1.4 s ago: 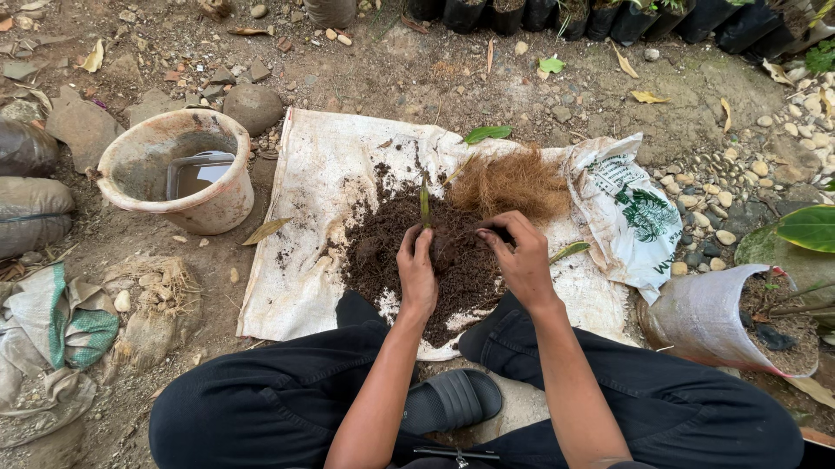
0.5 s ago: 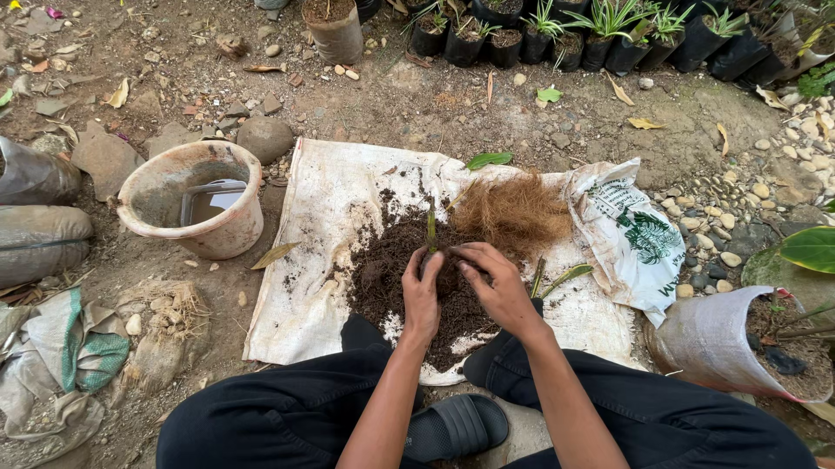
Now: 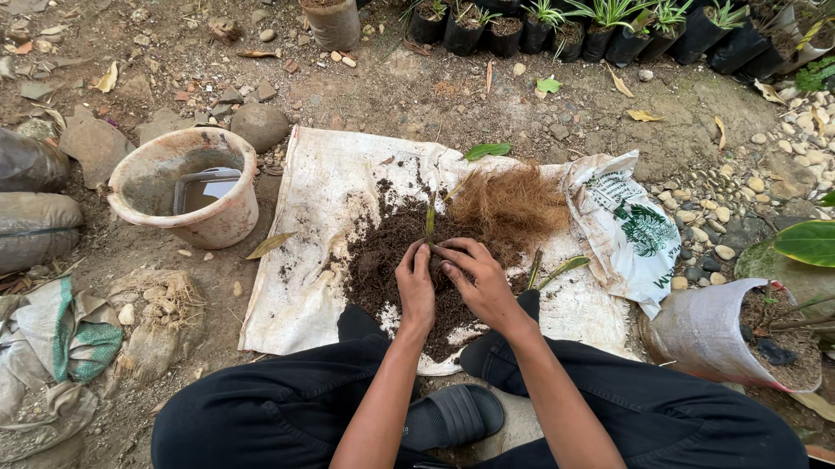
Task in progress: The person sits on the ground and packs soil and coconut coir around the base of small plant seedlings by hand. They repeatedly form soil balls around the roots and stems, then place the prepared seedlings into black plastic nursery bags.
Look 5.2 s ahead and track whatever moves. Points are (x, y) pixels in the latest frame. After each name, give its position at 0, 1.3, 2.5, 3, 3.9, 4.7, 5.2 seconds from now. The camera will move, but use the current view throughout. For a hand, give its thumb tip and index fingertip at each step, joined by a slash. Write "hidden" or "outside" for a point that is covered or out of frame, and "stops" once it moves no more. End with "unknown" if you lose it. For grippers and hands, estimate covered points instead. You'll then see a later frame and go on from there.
green seedling with soil ball: (433, 249) (417, 256) (420, 252) (429, 255) (436, 256) (440, 259) (444, 254)
left hand: (421, 246)/(436, 245) (391, 246)/(403, 238) (396, 247)/(408, 242) (410, 247)/(418, 245) (422, 243)/(427, 239) (427, 247)/(430, 241) (424, 243)/(438, 239)
right hand: (445, 268)/(439, 248) (468, 260)/(468, 252) (463, 270)/(462, 252) (465, 250)/(472, 239) (479, 238)/(474, 242) (478, 242)/(480, 226) (459, 254)/(461, 241)

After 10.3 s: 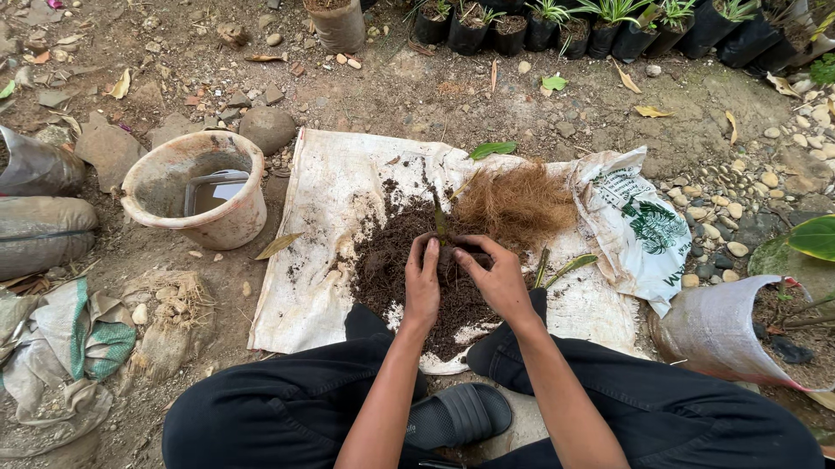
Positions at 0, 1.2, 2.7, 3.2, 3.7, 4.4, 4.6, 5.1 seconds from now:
left hand: (432, 240)/(443, 237) (420, 242)/(433, 239) (422, 242)/(439, 232) (436, 243)/(451, 236) (429, 241)/(446, 246) (416, 240)/(424, 233) (417, 240)/(425, 234) (413, 241)/(430, 241)
right hand: (455, 256)/(458, 239) (434, 284)/(442, 235) (456, 250)/(450, 239) (467, 250)/(453, 243) (463, 253)/(461, 242) (455, 269)/(451, 247) stops

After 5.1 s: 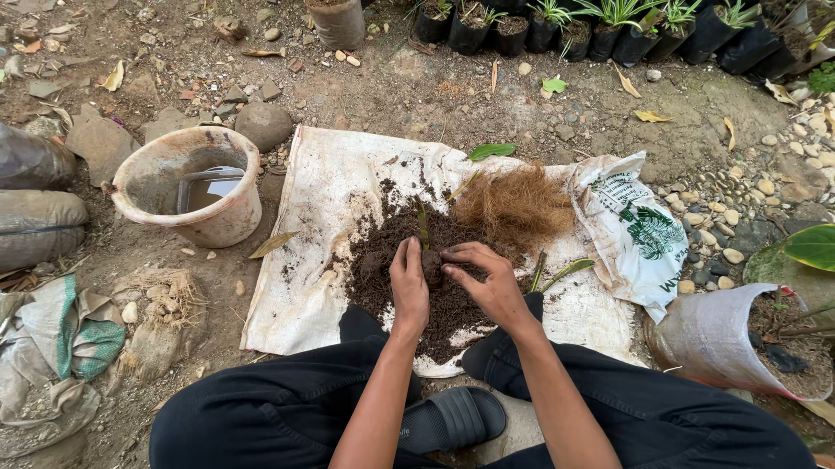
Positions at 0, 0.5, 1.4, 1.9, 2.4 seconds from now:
green seedling with soil ball: (431, 259) (433, 262) (438, 253) (443, 246) (452, 241)
left hand: (410, 243)/(427, 243) (415, 241)/(429, 251) (424, 237)/(445, 238) (428, 234)/(446, 235) (438, 230)/(450, 225)
right hand: (448, 273)/(445, 255) (449, 270)/(448, 259) (436, 278)/(445, 241) (438, 277)/(450, 240) (442, 266)/(455, 229)

